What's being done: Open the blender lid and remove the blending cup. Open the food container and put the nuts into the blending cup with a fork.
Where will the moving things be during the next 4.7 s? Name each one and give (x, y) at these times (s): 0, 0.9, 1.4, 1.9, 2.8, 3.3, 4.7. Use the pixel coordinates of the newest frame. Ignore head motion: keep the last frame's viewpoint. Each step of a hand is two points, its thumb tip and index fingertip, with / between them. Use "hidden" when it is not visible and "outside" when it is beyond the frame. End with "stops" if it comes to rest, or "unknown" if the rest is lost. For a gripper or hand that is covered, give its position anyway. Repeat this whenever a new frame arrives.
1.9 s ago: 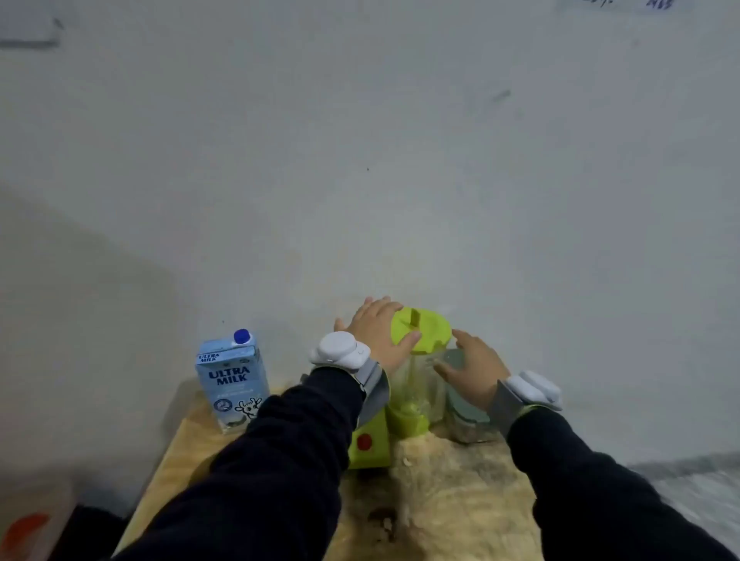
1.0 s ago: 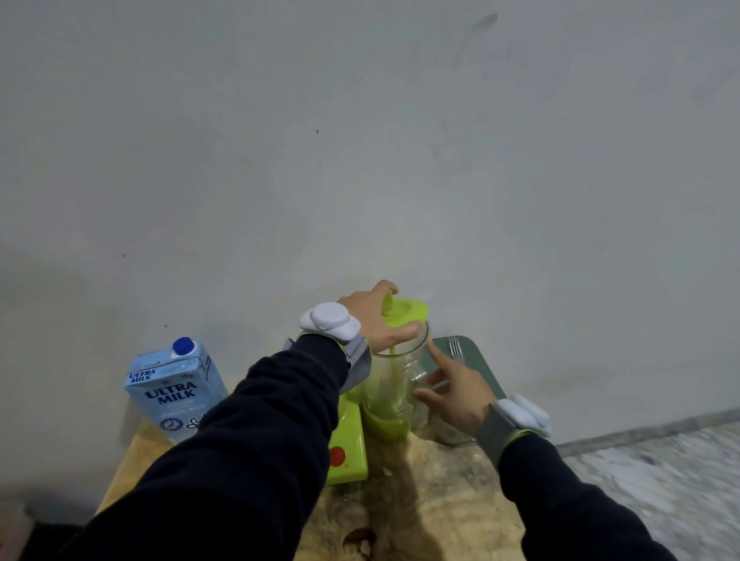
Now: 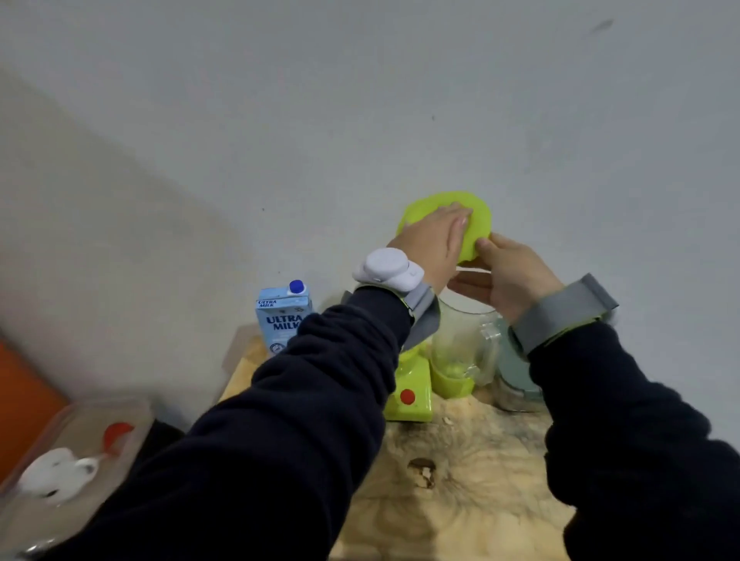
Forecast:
green blender lid: (446, 224) (345, 409) (332, 422) stops
clear food container: (517, 397) (517, 397) (517, 397) (517, 397) (533, 396) (548, 424) (480, 527)
gray-green container lid: (516, 368) (516, 368) (516, 368) (516, 368) (528, 349) (539, 369) (482, 469)
metal fork: (527, 346) (527, 346) (527, 346) (527, 346) (535, 335) (555, 347) (541, 415)
left hand: (458, 216)/(467, 207) (366, 438)/(362, 416) (395, 417)/(390, 396) (479, 405)/(464, 399) (495, 350)/(483, 369) (503, 368)/(489, 393) (445, 399)/(416, 397)
right hand: (477, 241)/(455, 240) (369, 456)/(375, 423) (437, 444)/(424, 422) (558, 410)/(546, 402) (541, 342)/(543, 345) (578, 355)/(572, 372) (543, 435)/(534, 450)

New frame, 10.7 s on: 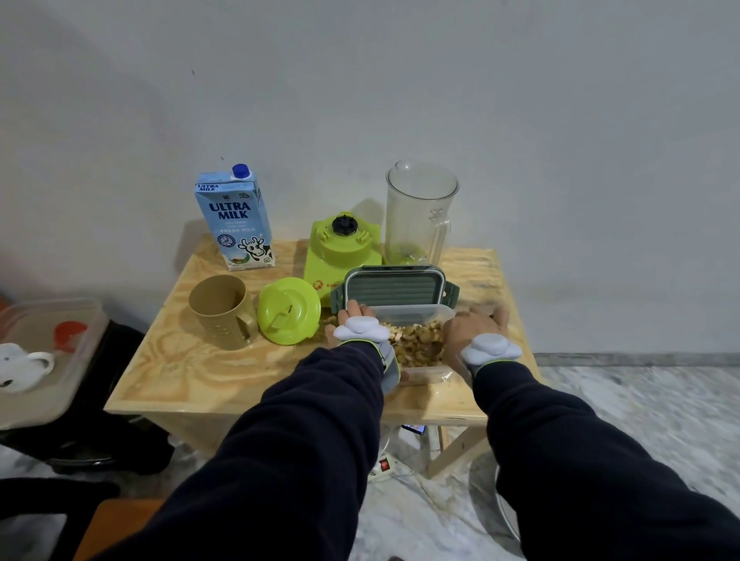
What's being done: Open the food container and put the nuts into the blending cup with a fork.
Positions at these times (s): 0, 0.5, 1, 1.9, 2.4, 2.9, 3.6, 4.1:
clear food container: (410, 345) (413, 346) (415, 348) (415, 348) (415, 348) (415, 348) (415, 348) (411, 379)
gray-green container lid: (394, 288) (394, 288) (394, 288) (394, 288) (394, 288) (401, 287) (407, 332) (409, 338)
metal fork: hidden (442, 329) (458, 200) (490, 191) (482, 228) (477, 257) (491, 287) (492, 288)
right hand: (466, 354)/(455, 354) (461, 320)/(457, 335) (489, 202)/(469, 202) (524, 223)/(506, 218) unknown

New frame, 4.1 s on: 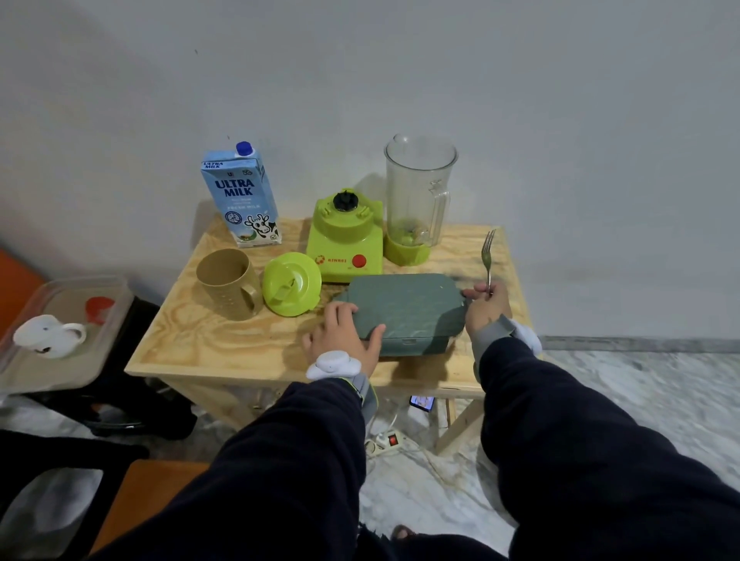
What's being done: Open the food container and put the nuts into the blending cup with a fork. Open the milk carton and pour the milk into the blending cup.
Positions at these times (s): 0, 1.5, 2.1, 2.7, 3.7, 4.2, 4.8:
clear food container: (405, 348) (420, 342) (455, 348) (461, 341) (483, 266) (483, 258) hidden
gray-green container lid: (404, 309) (417, 300) (456, 288) (462, 287) (482, 223) (480, 217) (481, 214)
metal fork: (488, 260) (449, 271) (477, 278) (480, 218) stops
left hand: (378, 323)/(351, 306) (413, 348)/(404, 272) (435, 292)/(418, 273) (435, 304)/(423, 286) (452, 241)/(441, 255) (454, 233)/(443, 256) (370, 247)/(364, 253)
right hand: (485, 305)/(475, 290) (467, 301)/(450, 286) (492, 300)/(489, 272) (503, 319)/(503, 301) (513, 241)/(509, 230) (515, 225)/(509, 219) (430, 246)/(427, 258)

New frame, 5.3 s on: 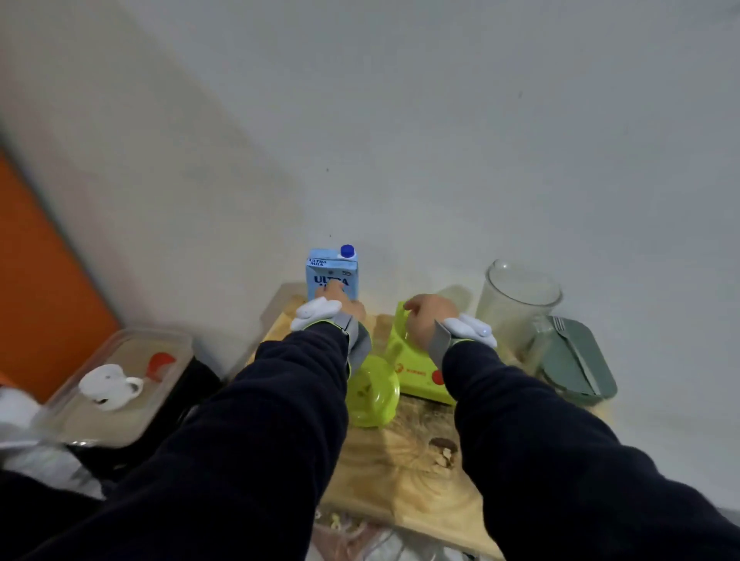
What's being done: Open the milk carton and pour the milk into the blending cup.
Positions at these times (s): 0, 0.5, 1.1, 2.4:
blue Ultra Milk carton: (332, 278) (336, 288) stops
left hand: (349, 301)/(337, 290) (319, 254)/(298, 252) (328, 259)/(312, 257) (331, 260)/(311, 257)
right hand: (413, 316)/(398, 306) (355, 250)/(348, 244) (342, 251)/(349, 255) (381, 243)/(373, 240)

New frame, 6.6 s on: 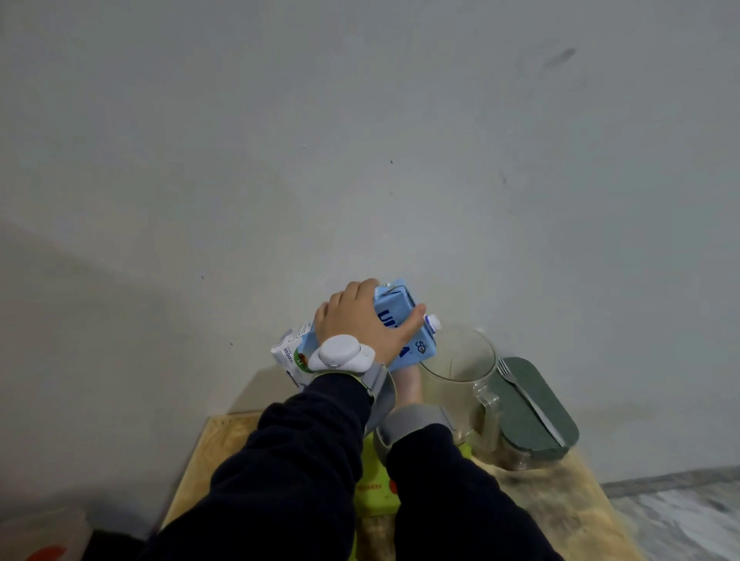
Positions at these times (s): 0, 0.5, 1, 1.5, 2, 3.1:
blue Ultra Milk carton: (364, 335) (290, 346) (248, 395) (234, 397) stops
blue milk carton cap: hidden hidden hidden (262, 340) (241, 358) (236, 359)
left hand: (422, 304)/(384, 294) (270, 306)/(269, 313) (207, 363)/(210, 359) (208, 364)/(212, 360) (206, 366)/(210, 362) (208, 366)/(211, 367)

